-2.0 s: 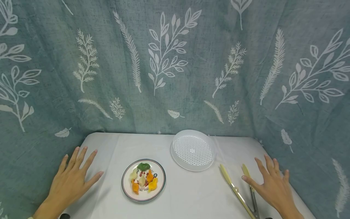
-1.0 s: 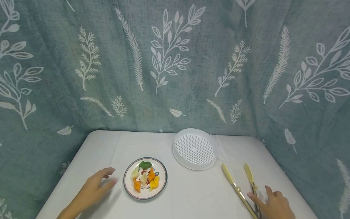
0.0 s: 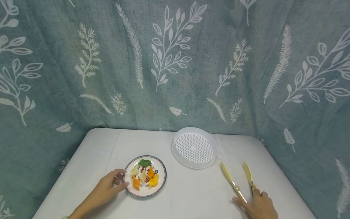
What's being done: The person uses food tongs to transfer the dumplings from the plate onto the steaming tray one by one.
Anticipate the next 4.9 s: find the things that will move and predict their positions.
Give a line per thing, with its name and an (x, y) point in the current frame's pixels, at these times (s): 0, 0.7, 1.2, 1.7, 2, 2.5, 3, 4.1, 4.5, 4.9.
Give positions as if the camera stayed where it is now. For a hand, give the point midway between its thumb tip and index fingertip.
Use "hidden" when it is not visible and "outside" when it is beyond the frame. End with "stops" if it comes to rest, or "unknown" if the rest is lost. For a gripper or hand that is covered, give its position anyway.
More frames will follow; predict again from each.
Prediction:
metal tongs with yellow tips: (246, 190) (245, 189) (246, 183) (241, 178) (233, 176) (218, 176) (203, 177) (183, 184) stops
right hand: (247, 193) (247, 190) (249, 184) (243, 179) (233, 178) (220, 177) (205, 176) (188, 184) stops

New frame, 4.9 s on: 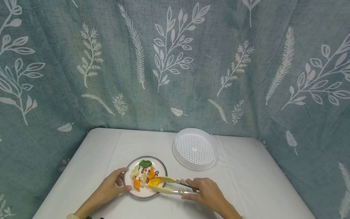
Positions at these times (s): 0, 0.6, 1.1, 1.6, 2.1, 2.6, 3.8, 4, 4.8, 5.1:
metal tongs with yellow tips: (183, 187) (184, 185) (194, 176) (203, 168) (210, 160) (216, 156) (216, 150) (217, 150) (208, 156) (201, 162)
yellow dumpling: (155, 182) (155, 179) (166, 165) (176, 155) (187, 148) (198, 142) (201, 140) stops
right hand: (187, 186) (189, 184) (199, 175) (207, 167) (215, 162) (220, 156) (221, 150) (221, 150) (212, 157) (206, 165)

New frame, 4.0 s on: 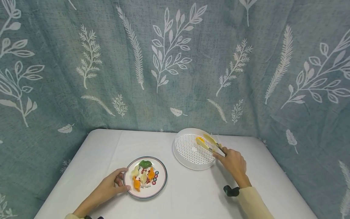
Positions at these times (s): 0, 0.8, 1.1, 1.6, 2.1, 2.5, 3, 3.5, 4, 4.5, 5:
metal tongs with yellow tips: (217, 150) (208, 156) (201, 162) (188, 175) (178, 186) (178, 186) (183, 184) (175, 184) (174, 183) (177, 182) (185, 175)
orange dumpling: (151, 174) (151, 174) (151, 174) (151, 174) (151, 174) (151, 174) (153, 174) (153, 174) (153, 173) (155, 171) (163, 162)
right hand: (220, 149) (212, 157) (205, 165) (192, 174) (182, 185) (182, 184) (187, 183) (180, 183) (179, 183) (182, 182) (191, 174)

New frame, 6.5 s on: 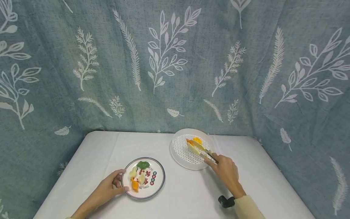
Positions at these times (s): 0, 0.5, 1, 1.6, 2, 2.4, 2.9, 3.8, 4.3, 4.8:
metal tongs with yellow tips: (207, 155) (207, 152) (206, 152) (206, 152) (202, 153) (191, 156) (181, 164) (170, 173) (168, 172) (165, 173)
right hand: (211, 155) (211, 153) (210, 152) (211, 152) (206, 153) (196, 156) (186, 165) (175, 173) (171, 171) (170, 172)

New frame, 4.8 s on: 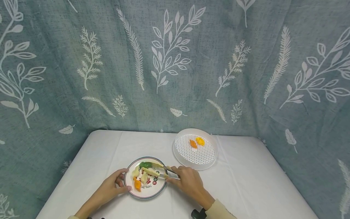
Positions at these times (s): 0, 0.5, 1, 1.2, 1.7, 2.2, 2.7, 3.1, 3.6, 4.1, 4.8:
metal tongs with yellow tips: (168, 173) (175, 169) (186, 163) (192, 160) (201, 152) (201, 151) (200, 151) (201, 151) (200, 151) (192, 158) (179, 179)
green dumpling: (146, 165) (152, 159) (165, 150) (172, 146) (183, 139) stops
right hand: (173, 172) (180, 169) (192, 163) (197, 160) (205, 153) (205, 151) (203, 151) (204, 151) (203, 151) (196, 159) (184, 178)

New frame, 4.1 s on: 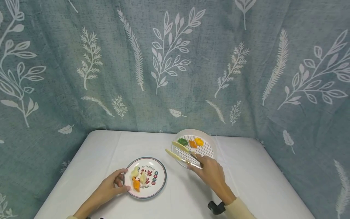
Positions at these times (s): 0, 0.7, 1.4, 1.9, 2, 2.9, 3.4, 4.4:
metal tongs with yellow tips: (191, 159) (178, 179) (171, 190) (178, 185) (177, 186) (168, 185) (176, 180) (208, 162)
pale white dumpling: (143, 178) (143, 178) (143, 178) (145, 177) (144, 176) (144, 175) (152, 168) (189, 147)
right hand: (195, 159) (183, 178) (176, 187) (180, 184) (179, 185) (173, 185) (180, 179) (212, 163)

